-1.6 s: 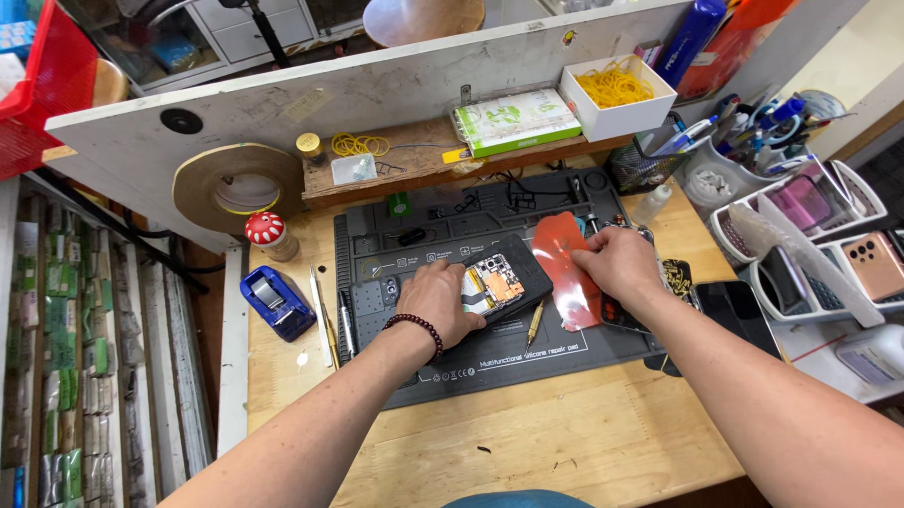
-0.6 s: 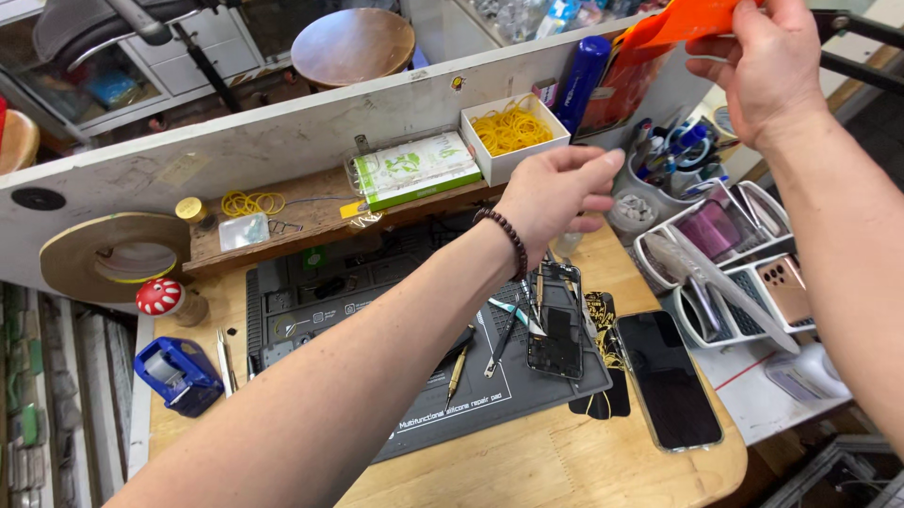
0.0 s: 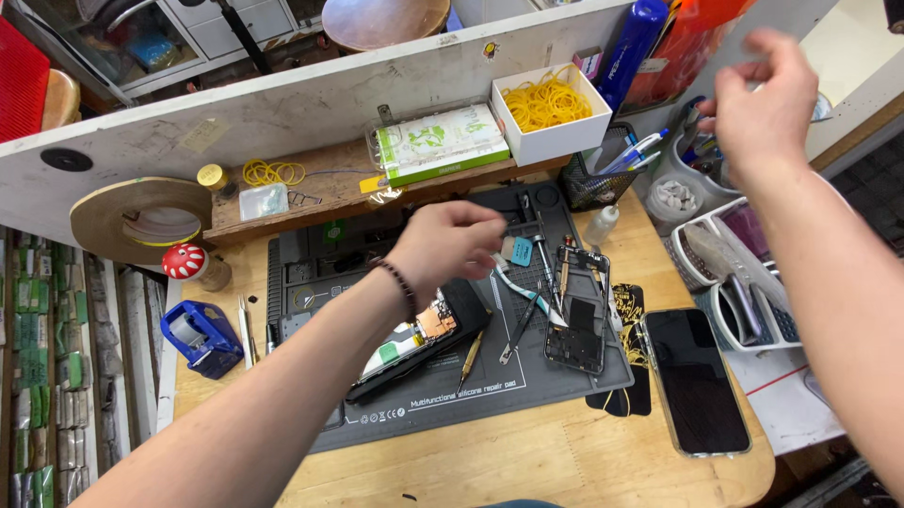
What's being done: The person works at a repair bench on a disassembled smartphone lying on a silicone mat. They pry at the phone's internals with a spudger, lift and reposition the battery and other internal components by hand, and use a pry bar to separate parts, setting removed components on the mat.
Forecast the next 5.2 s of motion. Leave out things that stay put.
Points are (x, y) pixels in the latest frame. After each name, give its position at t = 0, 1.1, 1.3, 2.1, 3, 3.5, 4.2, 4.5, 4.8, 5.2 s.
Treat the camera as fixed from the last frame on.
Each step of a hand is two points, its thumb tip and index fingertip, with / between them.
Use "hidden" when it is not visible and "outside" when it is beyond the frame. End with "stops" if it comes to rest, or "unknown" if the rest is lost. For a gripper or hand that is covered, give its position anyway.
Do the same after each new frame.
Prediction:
white and teal toothbrush: (530, 295) (530, 295) (539, 282) (629, 216) (620, 140) (664, 151) (653, 156) stops
thin black-handled pry tool: (518, 332) hidden hidden (731, 197) (671, 141) (583, 218) (465, 321) (463, 322) (464, 317) (470, 317)
opened smartphone with exposed internals: (410, 340) (410, 340) (410, 340) (410, 340) (410, 340) (410, 340) (420, 306) stops
black foam support block: (458, 313) (458, 313) (458, 313) (458, 313) (458, 313) (458, 313) (454, 288) stops
left hand: (498, 226)/(500, 226) (422, 273)/(430, 267) (497, 265)/(500, 262) (500, 289)/(503, 290) (424, 280)/(429, 278) (415, 290)/(415, 282) (422, 343)/(401, 289) stops
right hand: (725, 71)/(742, 38) (520, 288)/(530, 266) (542, 270)/(546, 259) (679, 195)/(669, 202) (636, 136)/(639, 141) (722, 140)/(716, 146) (463, 332)/(470, 319) (458, 335)/(465, 322) (462, 327)/(468, 313) (467, 328)/(475, 310)

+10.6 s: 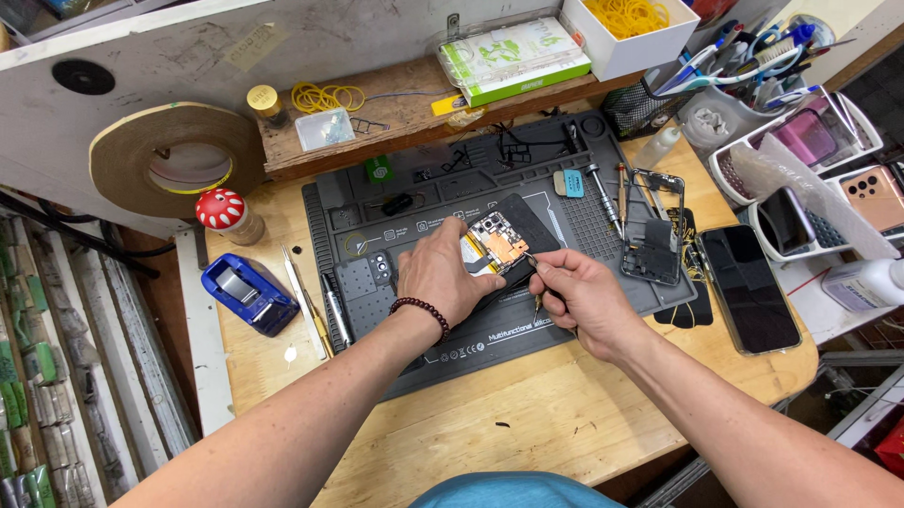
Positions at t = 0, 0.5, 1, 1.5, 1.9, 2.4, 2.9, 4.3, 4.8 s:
thin black-handled pry tool: (534, 261) (533, 234) (511, 216) (505, 194) (514, 195) (513, 196) (511, 195) (503, 201) (505, 217)
right hand: (543, 266)/(535, 264) (530, 241)/(535, 234) (514, 228)/(494, 215) (506, 224)/(499, 215) (508, 223)/(499, 211) (508, 224)/(502, 217) (509, 225)/(501, 213) (497, 215)/(499, 208) (502, 234)/(489, 220)

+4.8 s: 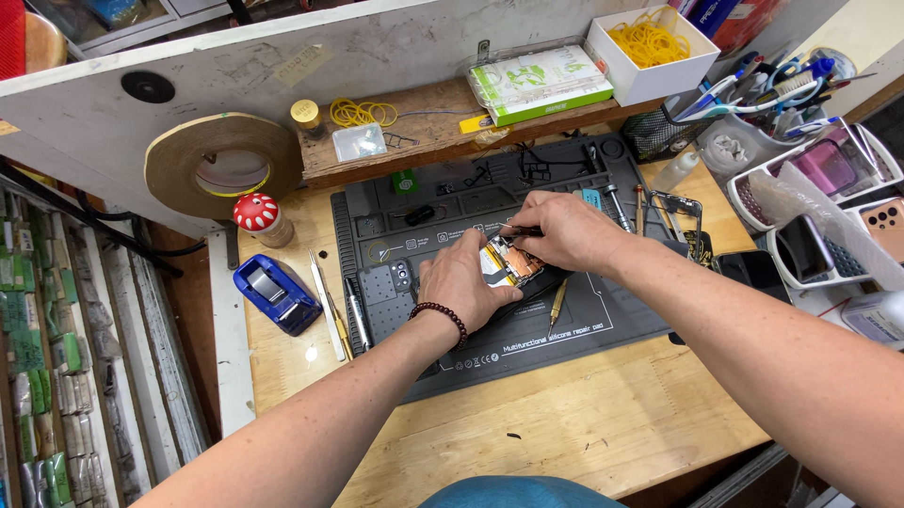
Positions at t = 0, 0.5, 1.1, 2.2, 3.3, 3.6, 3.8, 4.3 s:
right hand: (519, 247)/(508, 232) (521, 243)/(509, 230) (516, 239)/(511, 232) (536, 240)/(520, 223) (528, 229)/(516, 219) stops

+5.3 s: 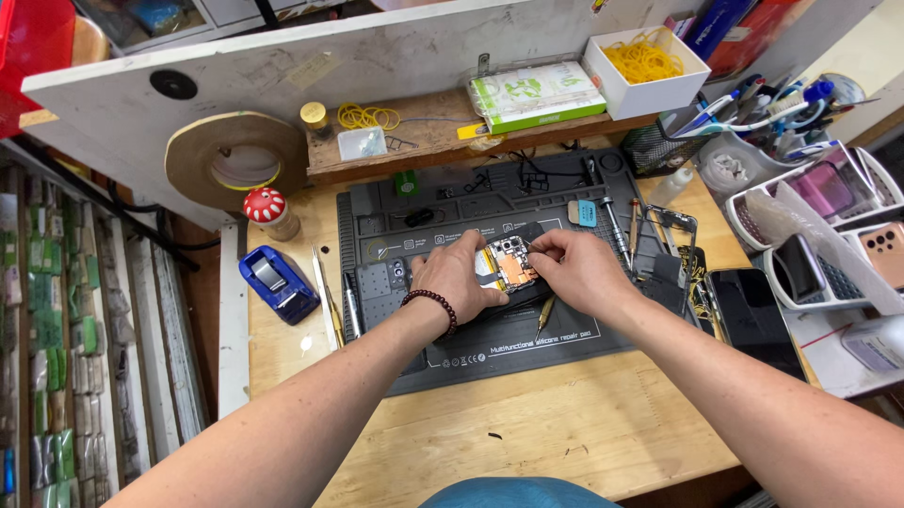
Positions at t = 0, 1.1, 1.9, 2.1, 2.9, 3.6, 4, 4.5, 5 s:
thin black-handled pry tool: (537, 254) (556, 273) (562, 293) (563, 294) (558, 290) (568, 265) (547, 261) stops
right hand: (530, 259)/(533, 251) (552, 274)/(549, 271) (554, 300)/(552, 279) (556, 299)/(554, 279) (555, 296)/(550, 284) (566, 275)/(563, 261) (548, 267)/(542, 257) stops

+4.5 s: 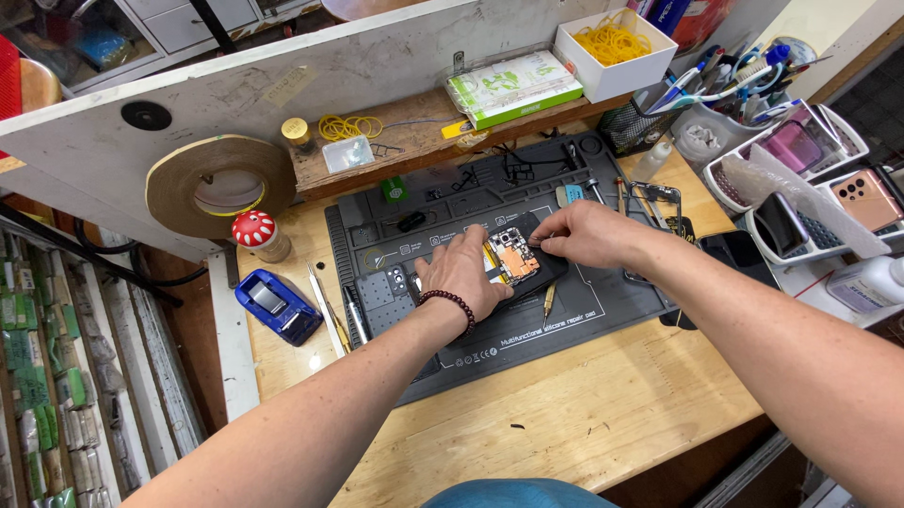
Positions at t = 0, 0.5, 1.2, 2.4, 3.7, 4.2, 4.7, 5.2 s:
thin black-handled pry tool: (540, 246) (540, 245) (548, 228) (550, 212) (587, 274) stops
metal tweezers: hidden hidden hidden hidden (656, 218) (639, 204) (660, 170) (530, 176)
left hand: (510, 296)/(483, 241) (511, 297)/(483, 244) (511, 296)/(482, 243) (506, 296)/(491, 250) (507, 317)/(480, 231) (500, 316)/(474, 228) (501, 315)/(474, 229) (495, 294)/(480, 235)
right hand: (543, 247)/(533, 242) (542, 251)/(536, 242) (546, 238)/(539, 229) (544, 222)/(535, 206) (671, 223)/(682, 217) (645, 210)/(650, 208) (659, 192)/(660, 195) (517, 199)/(511, 197)

